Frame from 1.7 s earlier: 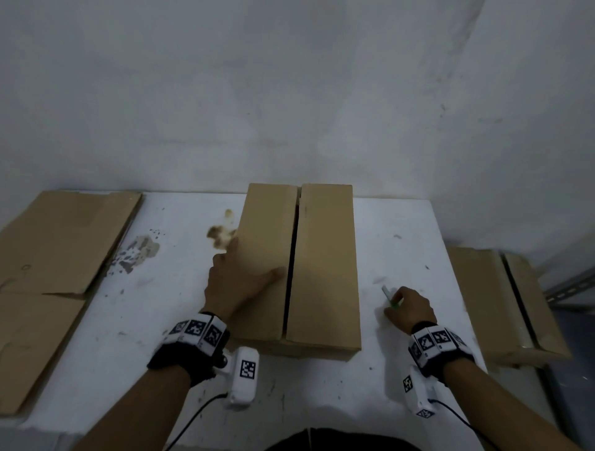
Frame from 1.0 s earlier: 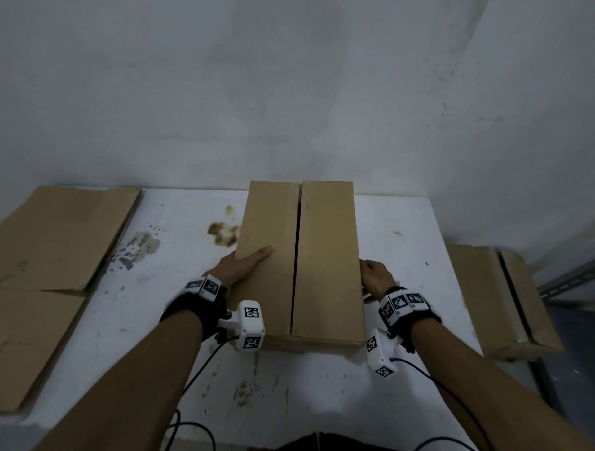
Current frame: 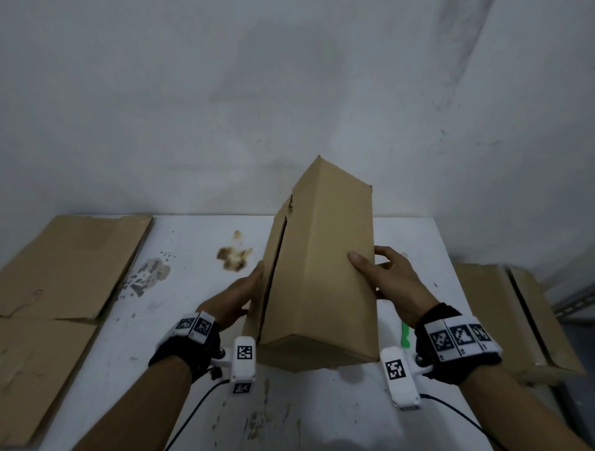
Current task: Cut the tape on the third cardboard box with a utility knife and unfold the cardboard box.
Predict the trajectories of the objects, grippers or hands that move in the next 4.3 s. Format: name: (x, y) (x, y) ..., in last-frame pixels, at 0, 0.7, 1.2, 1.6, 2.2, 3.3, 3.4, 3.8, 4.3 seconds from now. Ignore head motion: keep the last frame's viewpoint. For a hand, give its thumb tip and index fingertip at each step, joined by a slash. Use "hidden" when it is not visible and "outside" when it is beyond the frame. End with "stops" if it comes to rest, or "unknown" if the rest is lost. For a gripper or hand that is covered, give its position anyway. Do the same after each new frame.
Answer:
brown taped cardboard box: (316, 270) (294, 267) (292, 270) (309, 269) (313, 275) (305, 284) stops
green utility knife: (405, 333) (405, 333) (405, 333) (405, 333) hidden (408, 325) (410, 322) (408, 309) (318, 212)
left hand: (266, 260)/(262, 270) (284, 243)/(271, 229) (272, 251)/(272, 263) (253, 238)/(272, 250) (252, 259)/(263, 268) (301, 267)/(278, 245) (300, 269)/(278, 246) (300, 271)/(277, 245) (278, 271)/(273, 234)
right hand: (349, 254)/(359, 248) (345, 245)/(333, 262) (320, 291)/(309, 309) (349, 295)/(341, 305) (340, 277)/(375, 260) (392, 340)/(411, 343) (389, 335)/(410, 338) (388, 316)/(404, 324) (321, 227)/(326, 231)

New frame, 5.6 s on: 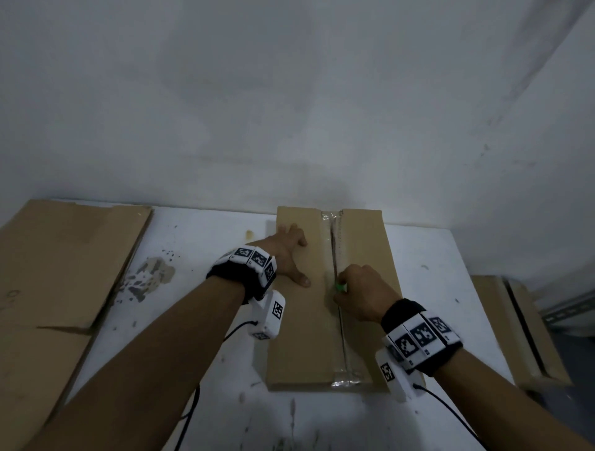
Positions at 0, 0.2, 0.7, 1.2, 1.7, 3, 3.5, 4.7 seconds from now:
brown taped cardboard box: (335, 298) (335, 298) (335, 298) (335, 298) (335, 298) (337, 296) (327, 324) (305, 337)
green utility knife: (339, 288) (345, 320) (369, 402) (382, 381) (378, 267) (372, 276) (393, 272) (394, 269)
left hand: (308, 284)/(302, 245) (309, 284)/(303, 245) (310, 281)/(301, 249) (322, 290)/(309, 261) (348, 305)/(305, 253) (342, 273)/(307, 242) (327, 308)/(319, 254) (350, 292)/(354, 254)
right hand: (333, 294)/(342, 291) (338, 330)/(346, 326) (364, 406)/(377, 411) (385, 364)/(380, 365) (378, 282)/(372, 278) (366, 289)/(367, 288) (398, 288)/(394, 281) (393, 269)/(402, 278)

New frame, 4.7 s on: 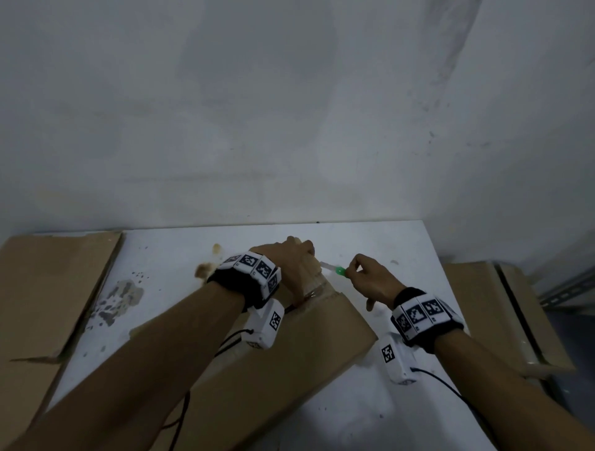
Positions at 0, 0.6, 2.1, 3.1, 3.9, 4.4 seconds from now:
brown taped cardboard box: (256, 349) (259, 345) (247, 348) (244, 353) stops
green utility knife: (339, 271) (335, 275) (357, 301) (354, 290) (347, 308) (367, 324)
left hand: (300, 299)/(307, 258) (301, 301)/(304, 258) (357, 376)/(309, 305) (340, 371)/(308, 318) (329, 373)/(311, 315) (329, 371)/(311, 311)
right hand: (344, 270)/(352, 278) (336, 273)/(347, 277) (360, 303)/(366, 315) (366, 287)/(364, 295) (359, 308)/(359, 318) (377, 326)/(378, 336)

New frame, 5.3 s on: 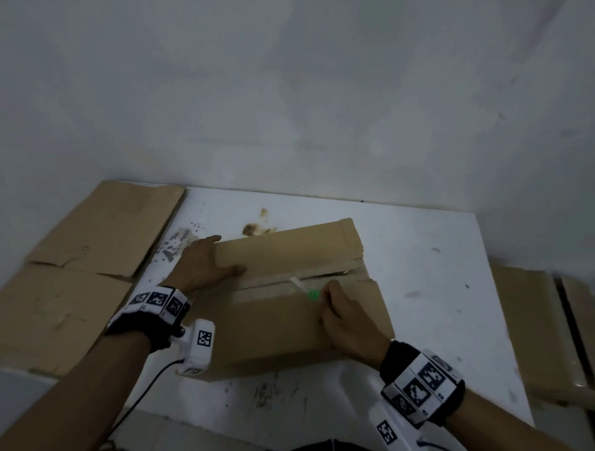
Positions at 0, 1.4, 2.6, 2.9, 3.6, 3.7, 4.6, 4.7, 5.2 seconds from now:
brown taped cardboard box: (284, 298) (314, 266) (310, 256) (309, 256) (308, 261) stops
green utility knife: (311, 293) (361, 276) (408, 309) (403, 315) (401, 299) (392, 305) (409, 305) (402, 307) (400, 307)
left hand: (249, 266)/(219, 243) (293, 302)/(294, 275) (318, 262)/(372, 228) (322, 266)/(398, 253) (336, 271)/(392, 251) (338, 270)/(392, 252) (341, 272)/(366, 249) (341, 268)/(367, 248) (342, 262)/(369, 249)
right hand: (317, 302)/(321, 309) (370, 283)/(365, 290) (413, 322)/(407, 325) (405, 319)/(399, 325) (405, 303)/(401, 313) (400, 310)/(398, 318) (411, 311)/(415, 321) (397, 311)/(401, 315) (395, 341)/(385, 305)

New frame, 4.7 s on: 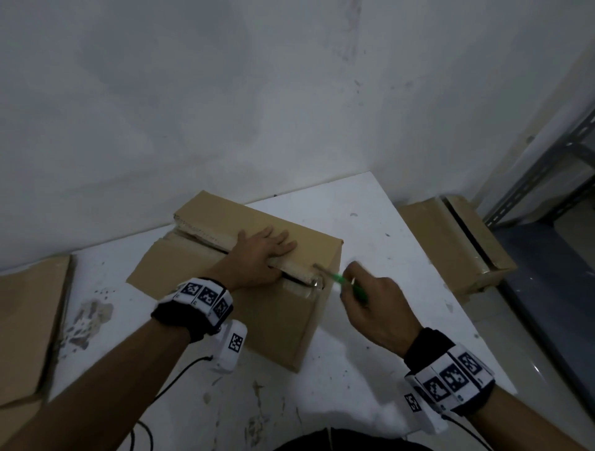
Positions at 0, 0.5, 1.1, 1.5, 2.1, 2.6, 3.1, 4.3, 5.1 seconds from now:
brown taped cardboard box: (245, 273) (245, 273) (245, 273) (245, 273) (245, 273) (245, 273) (242, 279) (251, 279) (237, 289)
green utility knife: (344, 283) (342, 283) (340, 285) (310, 264) (357, 290) (360, 292) hidden (360, 300) (360, 300)
left hand: (280, 269)/(295, 239) (278, 263)/(297, 240) (278, 273)/(270, 257) (268, 281)/(260, 270) (264, 282)/(258, 257) (263, 282)/(258, 256) (233, 268)/(208, 241) (184, 290)/(173, 275) (160, 270)/(153, 263)
right hand: (342, 286)/(347, 289) (351, 313)/(330, 286) (344, 287)/(351, 295) (319, 267)/(320, 273) (356, 295)/(364, 306) (359, 295)/(378, 303) (285, 283)/(295, 247) (288, 193)/(310, 175) (252, 326)/(260, 294)

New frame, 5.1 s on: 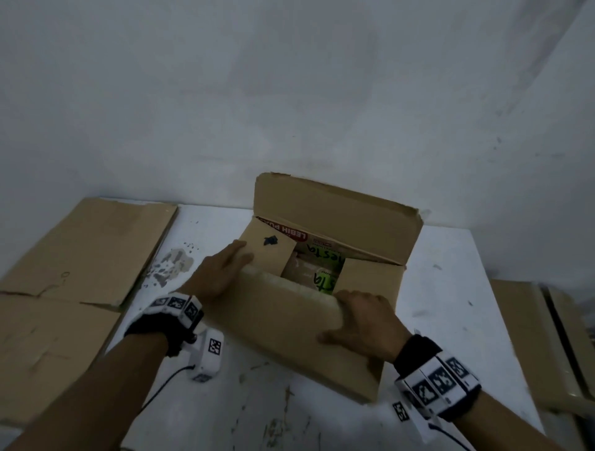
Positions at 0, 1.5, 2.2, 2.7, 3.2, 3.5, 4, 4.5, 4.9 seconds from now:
brown taped cardboard box: (305, 293) (289, 325) (292, 325) (299, 316) (294, 318) (293, 323) (302, 320) (292, 322) (288, 316)
left hand: (253, 250)/(244, 240) (197, 361)/(217, 279) (252, 311)/(247, 263) (262, 322)/(264, 262) (265, 322)/(266, 261) (266, 324)/(267, 261) (268, 322)/(268, 259) (257, 300)/(262, 247) (162, 255)/(168, 243)
right hand: (317, 336)/(330, 308) outside (295, 323)/(311, 329) (300, 339)/(320, 316) (298, 346)/(307, 333) (368, 340)/(371, 340) (420, 379)/(431, 357) (361, 330)/(363, 311) (256, 359)/(264, 340)

